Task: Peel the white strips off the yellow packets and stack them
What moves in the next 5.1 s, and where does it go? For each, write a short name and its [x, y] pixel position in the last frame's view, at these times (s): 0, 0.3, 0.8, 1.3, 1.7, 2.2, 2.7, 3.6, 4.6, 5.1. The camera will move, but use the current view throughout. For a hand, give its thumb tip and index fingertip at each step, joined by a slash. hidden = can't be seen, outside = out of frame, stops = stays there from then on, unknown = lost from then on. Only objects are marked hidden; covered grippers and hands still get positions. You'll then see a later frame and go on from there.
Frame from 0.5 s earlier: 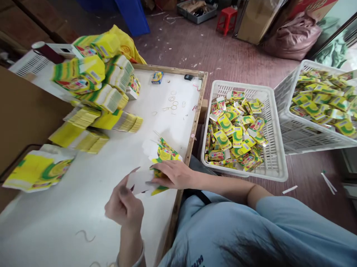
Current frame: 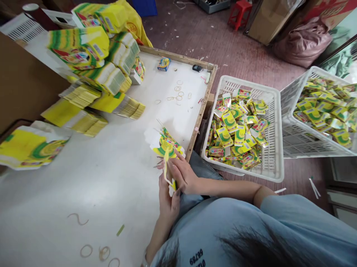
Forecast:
yellow-green carton packet: [170, 169] [174, 185] [188, 197] [197, 199] [199, 198] [199, 200] [218, 140] stops
yellow-green carton packet: hidden hidden hidden [167, 154] [167, 154] [167, 154] [169, 149] [178, 166] [189, 200] [191, 199]
left hand: [178, 188]/[169, 169] [168, 187]/[166, 173] [179, 194]/[168, 176] [179, 194]/[175, 174] [184, 193]/[186, 178] [182, 191]/[185, 174] [154, 132]/[149, 134] [186, 189]/[166, 161] [173, 196]/[171, 178] [178, 196]/[176, 178]
right hand: [169, 169]/[156, 166] [169, 170]/[169, 171] [185, 183]/[181, 174] [190, 182]/[186, 176] [194, 195]/[185, 179] [195, 187]/[188, 183] [206, 157]/[208, 143] [177, 164]/[165, 159] [188, 187]/[181, 180] [190, 196]/[177, 183]

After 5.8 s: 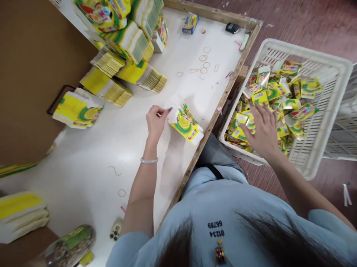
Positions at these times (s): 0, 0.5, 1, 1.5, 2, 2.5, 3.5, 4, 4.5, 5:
yellow-green carton packet: [185, 125] [182, 124] [180, 112] [186, 148] [196, 165] [198, 169] [206, 177] [208, 176] [208, 175] [212, 173]
left hand: [170, 109]/[166, 114] [158, 104]/[161, 111] [163, 117]/[147, 102] [194, 152]/[186, 137] [191, 166]/[195, 154] [191, 171]/[181, 153] [195, 170]/[195, 160] [197, 169]/[195, 158] [200, 175]/[197, 159] [200, 169]/[194, 153]
right hand: [240, 124]/[247, 107] [175, 117]/[181, 105] [175, 102]/[176, 100] [188, 137]/[186, 139] [196, 152]/[198, 154] [201, 161]/[200, 158] [205, 175]/[195, 164] [206, 176]/[197, 162] [208, 176]/[195, 163] [215, 158]/[206, 154]

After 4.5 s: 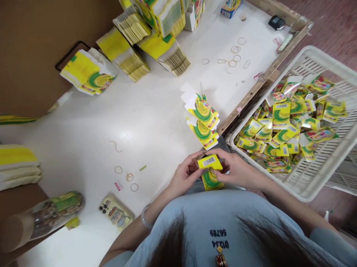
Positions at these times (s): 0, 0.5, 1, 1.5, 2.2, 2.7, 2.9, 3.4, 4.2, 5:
yellow-green carton packet: [211, 173] [214, 172] [277, 127] [277, 127] [277, 127] [277, 127] [277, 127] [277, 127] hidden hidden
yellow-green carton packet: [203, 133] [203, 133] [204, 133] [206, 125] [214, 133] [204, 154] [207, 169] [211, 175] [236, 156] [252, 128]
yellow-green carton packet: hidden hidden hidden hidden hidden hidden [203, 125] [203, 125] [203, 125] [213, 127]
left hand: [205, 170]/[204, 154] [206, 165]/[202, 147] [194, 137]/[194, 131] [202, 134]/[201, 128] [211, 155]/[205, 129] [198, 155]/[188, 135] [202, 168]/[202, 153] [200, 165]/[209, 159] [190, 138]/[189, 133] [186, 125]/[186, 117]
right hand: [212, 173]/[202, 157] [224, 158]/[215, 151] [207, 121]/[217, 105] [221, 119]/[220, 123] [214, 133]/[204, 124] [211, 145]/[212, 140] [210, 158]/[208, 154] [213, 178]/[208, 161] [244, 144]/[237, 139] [214, 120]/[216, 121]

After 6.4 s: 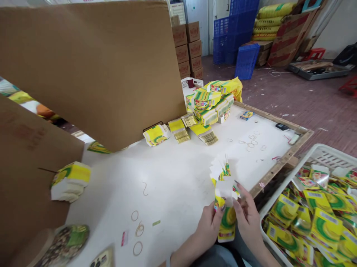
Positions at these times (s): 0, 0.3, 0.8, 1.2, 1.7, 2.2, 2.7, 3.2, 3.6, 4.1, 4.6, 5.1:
yellow-green carton packet: [227, 215] [227, 236] [236, 254] [237, 251] [289, 229] [287, 226] [269, 224] [288, 208] [288, 208] [288, 208] hidden hidden
yellow-green carton packet: hidden hidden [230, 185] [230, 185] [230, 185] [230, 185] [230, 185] [228, 187] [231, 192] [252, 209] [240, 231] [237, 248]
left hand: [224, 207]/[229, 208] [223, 227]/[217, 208] [225, 233]/[233, 224] [229, 235]/[234, 229] [217, 180]/[212, 180] [220, 179]/[217, 179] [270, 238]/[264, 204] [220, 182]/[214, 184] [223, 189]/[219, 197] [246, 241]/[238, 196] [234, 230]/[236, 213] [232, 237]/[235, 228]
right hand: [234, 202]/[232, 192] [236, 226]/[231, 218] [242, 250]/[234, 235] [240, 249]/[231, 228] [292, 219]/[291, 215] [295, 217]/[294, 211] [280, 216]/[281, 212] [283, 207]/[293, 191] [247, 196]/[248, 183] [250, 208]/[236, 197] [246, 221]/[249, 217] [248, 235]/[242, 232]

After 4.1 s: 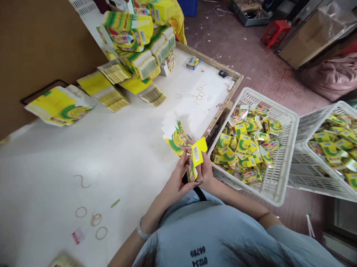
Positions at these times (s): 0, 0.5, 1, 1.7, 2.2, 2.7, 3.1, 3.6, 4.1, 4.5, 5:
yellow-green carton packet: [195, 159] [189, 179] [188, 192] [189, 192] [235, 148] [235, 148] [235, 148] hidden hidden hidden hidden
yellow-green carton packet: hidden [178, 144] [178, 144] [178, 144] [181, 146] [181, 152] [175, 153] [184, 135] [185, 140] [186, 151] [182, 158]
left hand: [196, 181]/[185, 152] [185, 180]/[188, 165] [185, 185]/[188, 176] [186, 185]/[190, 172] [177, 140]/[170, 146] [177, 150]/[176, 153] [172, 140]/[167, 150] [173, 140]/[168, 135] [181, 156]/[183, 159] [188, 171]/[180, 147] [182, 170]/[185, 151]
right hand: [195, 158]/[183, 153] [195, 167]/[197, 163] [197, 176]/[193, 176] [196, 189]/[189, 175] [243, 146]/[254, 133] [189, 146]/[192, 134] [179, 132]/[186, 134] [188, 117]/[191, 124] [183, 138]/[186, 134] [189, 148]/[180, 141] [188, 149]/[185, 146]

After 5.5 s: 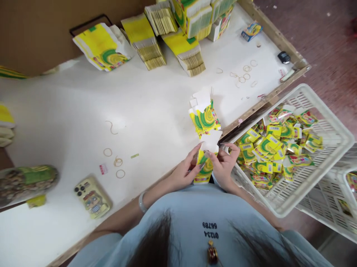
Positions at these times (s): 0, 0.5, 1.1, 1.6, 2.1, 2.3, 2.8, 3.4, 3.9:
yellow-green carton packet: [205, 163] [206, 171] [206, 170] [273, 148] hidden hidden hidden hidden hidden
yellow-green carton packet: [207, 118] [207, 118] [207, 118] [209, 120] [220, 119] [225, 134] [227, 131] [220, 143] [213, 145]
left hand: [202, 167]/[202, 145] [200, 161]/[203, 150] [203, 161]/[207, 155] [202, 118]/[199, 116] [204, 123]/[200, 118] [217, 140]/[214, 142] [214, 151]/[214, 146] [213, 164]/[215, 136] [212, 160]/[214, 140]
right hand: [209, 151]/[214, 147] [215, 161]/[210, 155] [210, 169]/[207, 152] [268, 146]/[284, 138] [223, 118]/[223, 123] [231, 128]/[233, 124] [223, 136]/[220, 127] [212, 147]/[210, 134] [214, 145]/[209, 135]

